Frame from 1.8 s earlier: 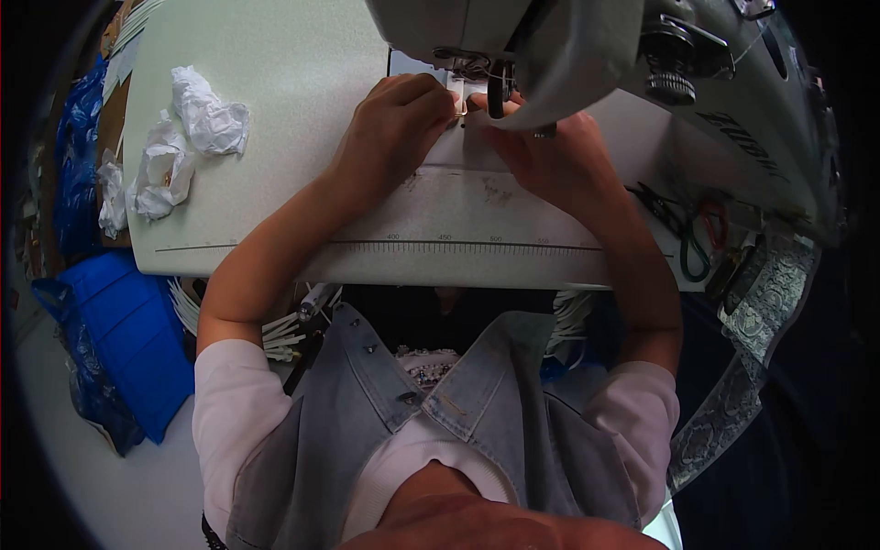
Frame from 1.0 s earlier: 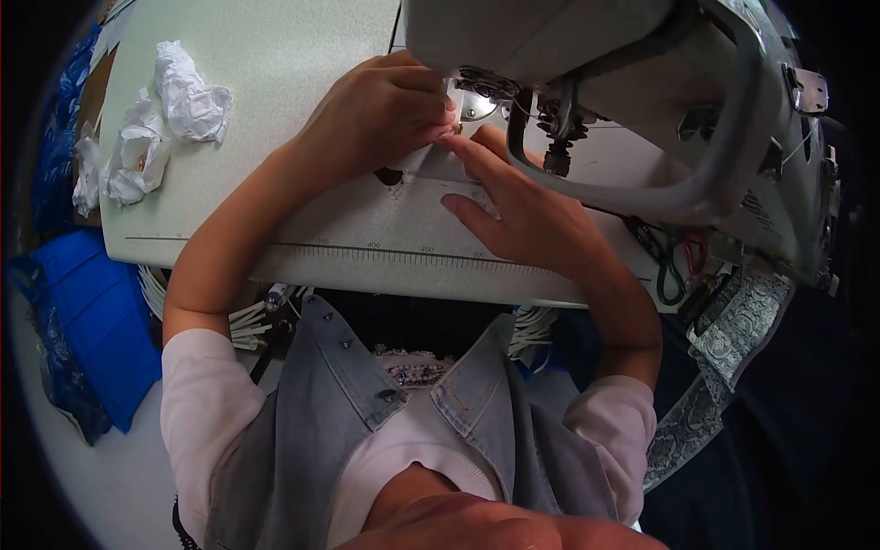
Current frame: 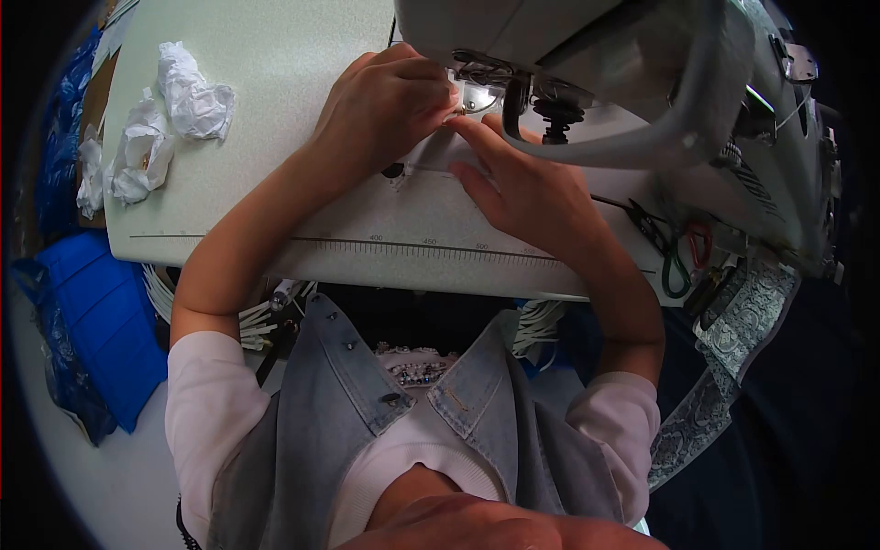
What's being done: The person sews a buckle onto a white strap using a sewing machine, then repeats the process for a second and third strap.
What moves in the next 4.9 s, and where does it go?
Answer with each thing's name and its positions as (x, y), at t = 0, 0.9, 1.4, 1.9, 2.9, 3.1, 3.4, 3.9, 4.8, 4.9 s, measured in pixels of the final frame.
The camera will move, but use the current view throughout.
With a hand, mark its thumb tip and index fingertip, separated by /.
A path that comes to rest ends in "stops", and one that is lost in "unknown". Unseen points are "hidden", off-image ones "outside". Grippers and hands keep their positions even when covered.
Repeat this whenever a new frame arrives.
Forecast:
white strap: (457, 96) (461, 90) (460, 89) (459, 90) (227, 73) (245, 70) (253, 68) (272, 69) (244, 85) (246, 88)
gold metal buckle: (459, 111) (462, 98) (461, 98) (462, 97) (467, 85) stops
left hand: (449, 111)/(446, 102) (446, 94)/(444, 88) (444, 93)/(439, 87) (443, 90)/(441, 83) (425, 89)/(436, 73) (414, 85)/(425, 74) (411, 90)/(422, 77) (409, 92)/(421, 79) (414, 96)/(429, 81) (414, 97)/(428, 82)
right hand: (464, 170)/(457, 123) (467, 154)/(461, 108) (468, 155)/(460, 111) (485, 153)/(475, 117) (473, 98)/(478, 94) (471, 95)/(478, 92) (470, 91)/(475, 81) (490, 111)/(469, 91) (488, 114)/(485, 109) (492, 120)/(486, 111)

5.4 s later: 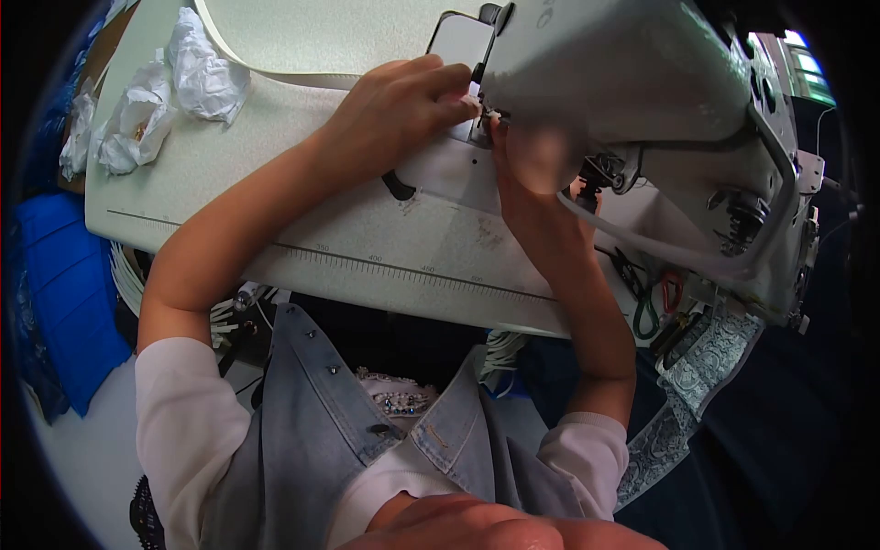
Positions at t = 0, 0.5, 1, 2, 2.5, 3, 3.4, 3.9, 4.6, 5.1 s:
white strap: (268, 74) (291, 115) (355, 261) (348, 258) (348, 256) stops
left hand: (450, 119)/(472, 109) (430, 145)/(472, 130) (470, 163)/(468, 147) (449, 164)/(466, 134) (457, 164)/(477, 133) (457, 166)/(479, 136) (452, 166)/(478, 137) (451, 160)/(481, 132) stops
right hand: (509, 156)/(492, 120) (540, 168)/(548, 146) (536, 157)/(527, 140) (803, 269)/(805, 260) (793, 293)/(792, 281) (794, 300)/(795, 284) (784, 306)/(791, 287) (777, 300)/(781, 282) (780, 316)/(781, 295) (793, 301)/(794, 285)

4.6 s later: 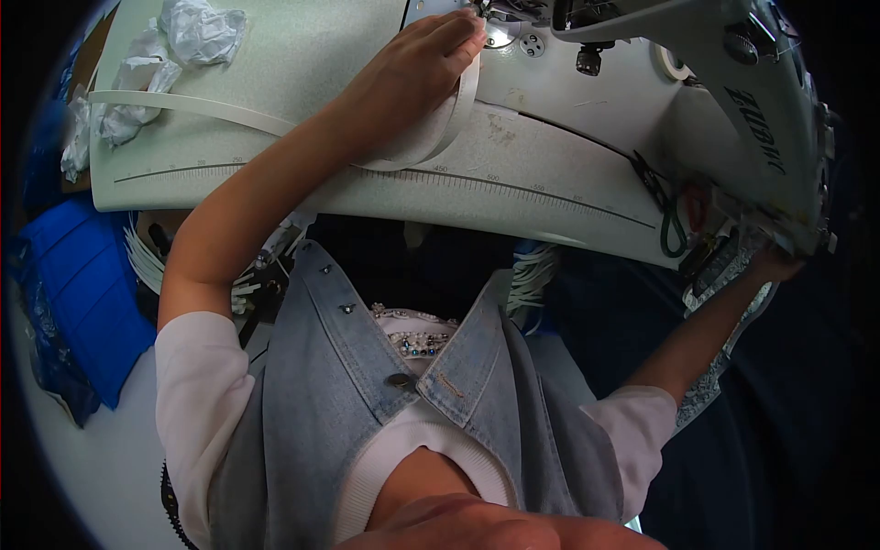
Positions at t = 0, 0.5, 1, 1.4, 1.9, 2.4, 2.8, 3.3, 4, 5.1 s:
white strap: (366, 164) (363, 163) (367, 160) (369, 160) (368, 160) (367, 159) (371, 159) (376, 181) (436, 188) (456, 138)
left hand: (457, 62)/(490, 34) (460, 58)/(491, 31) (463, 60)/(492, 34) (463, 58)/(491, 33) (467, 58)/(491, 33) (455, 60)/(476, 30) (461, 61)/(482, 33) (462, 61)/(467, 46) (427, 106)/(463, 93) (445, 32)/(468, 17)
right hand: (806, 254)/(806, 233) (817, 242)/(818, 226) (820, 233)/(815, 219) (820, 236)/(816, 224) (812, 231)/(813, 221) (818, 233)/(817, 223) (804, 228)/(810, 226) (792, 284)/(783, 272) (548, 171)/(568, 177) (472, 118)/(463, 96)

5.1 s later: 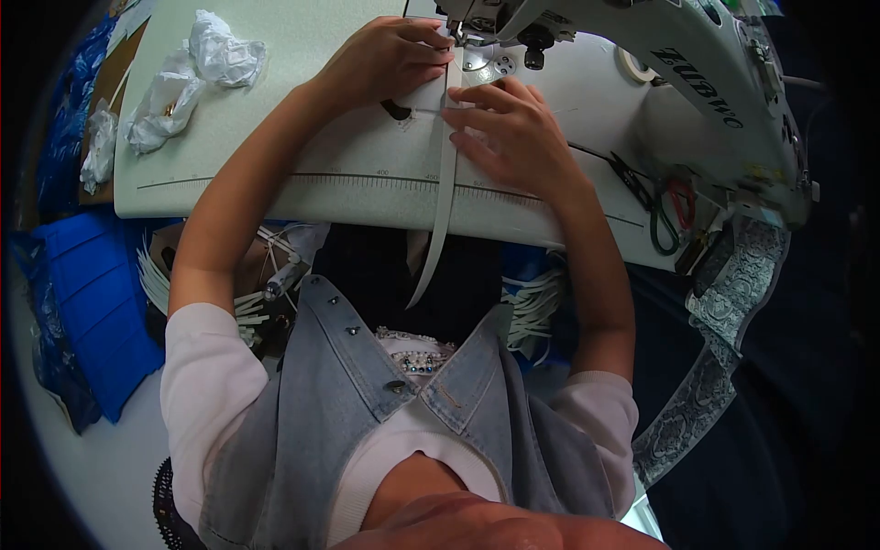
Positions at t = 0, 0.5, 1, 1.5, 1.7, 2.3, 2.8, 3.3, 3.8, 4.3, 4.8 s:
white strap: (448, 158) (446, 152) (435, 137) (429, 122) (431, 125) (445, 86) (449, 105) (451, 88) (451, 83) (449, 78) (450, 75)
left hand: (434, 65)/(453, 50) outside outside outside outside outside (424, 65)/(432, 60) (435, 83)/(443, 66) (434, 88)/(441, 70) (425, 87)/(440, 59) (432, 112)/(433, 104)
right hand: (461, 139)/(452, 120) (459, 134)/(448, 111) (452, 123)/(441, 102) (465, 136)/(444, 105) (468, 138)/(445, 110) (462, 164)/(446, 134) (465, 154)/(450, 116) (469, 159)/(452, 125) (469, 166)/(454, 131) (468, 143)/(455, 115) (470, 156)/(452, 133)

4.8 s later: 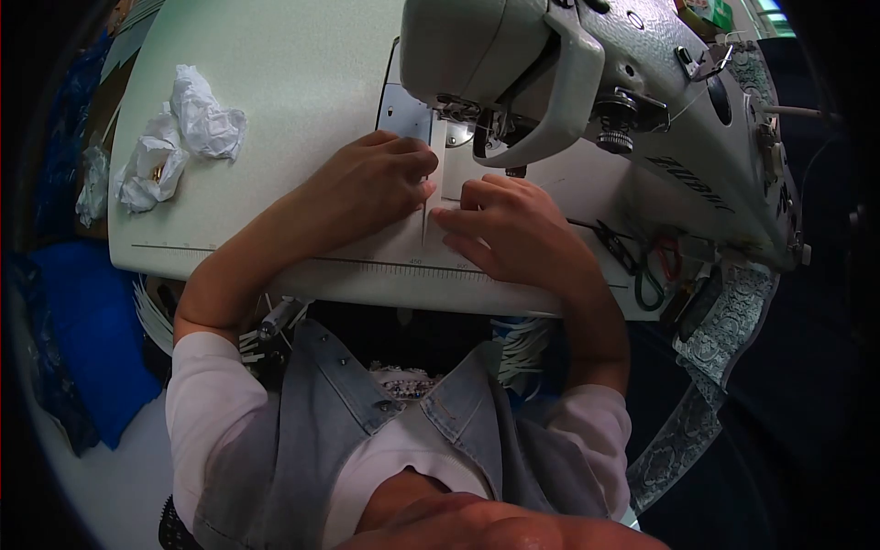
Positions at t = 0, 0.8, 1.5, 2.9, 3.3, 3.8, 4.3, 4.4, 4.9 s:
white strap: (436, 154) (433, 166) (433, 154) (437, 159) (436, 160) (422, 173) stops
left hand: (418, 197)/(419, 186) (421, 191)/(412, 183) (419, 178)/(416, 169) (424, 189)/(421, 169) (427, 187)/(422, 166) (158, 147)/(156, 147) (158, 151)/(157, 143) (142, 146)/(139, 136) (330, 287)/(350, 255)
right hand: (455, 242)/(438, 218) (465, 236)/(443, 218) (465, 223)/(449, 205) (491, 218)/(473, 199) (494, 221)/(478, 204) (487, 205)/(471, 193) (490, 228)/(478, 210) (493, 227)/(484, 208) (384, 303)/(372, 274)

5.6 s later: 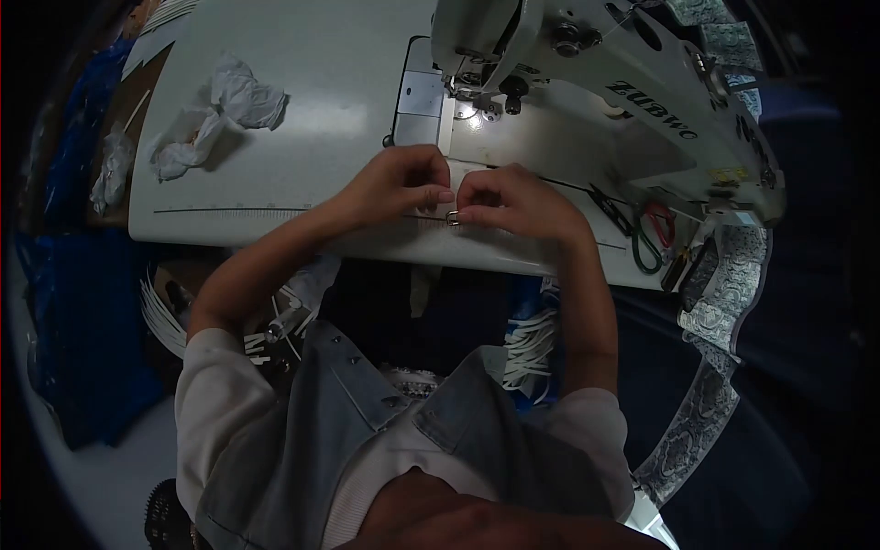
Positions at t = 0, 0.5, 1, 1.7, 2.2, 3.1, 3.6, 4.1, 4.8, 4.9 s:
white strap: (447, 135) (453, 112) (447, 134) (444, 112) (446, 100) (449, 109) (443, 106) (425, 140) (446, 115) (446, 114)
gold metal buckle: (454, 217) (462, 131) (453, 107) (447, 102) (448, 106) (451, 115) (448, 106) (442, 125) stops
left hand: (445, 201)/(442, 182) (440, 138)/(454, 120) (439, 123)/(451, 109) (439, 99)/(438, 89) (431, 103)/(432, 88) (442, 114)/(438, 109) (438, 114)/(437, 103) (433, 121)/(439, 113) (437, 123)/(445, 112) (438, 123)/(447, 111)
right hand: (463, 216)/(470, 211) (469, 129)/(475, 135) (453, 119)/(457, 107) (450, 114)/(456, 112) (453, 105)/(466, 109) (463, 128)/(465, 124) (477, 135)/(481, 139) (481, 139)/(489, 141) (484, 148)/(487, 149) (484, 150)/(489, 153)

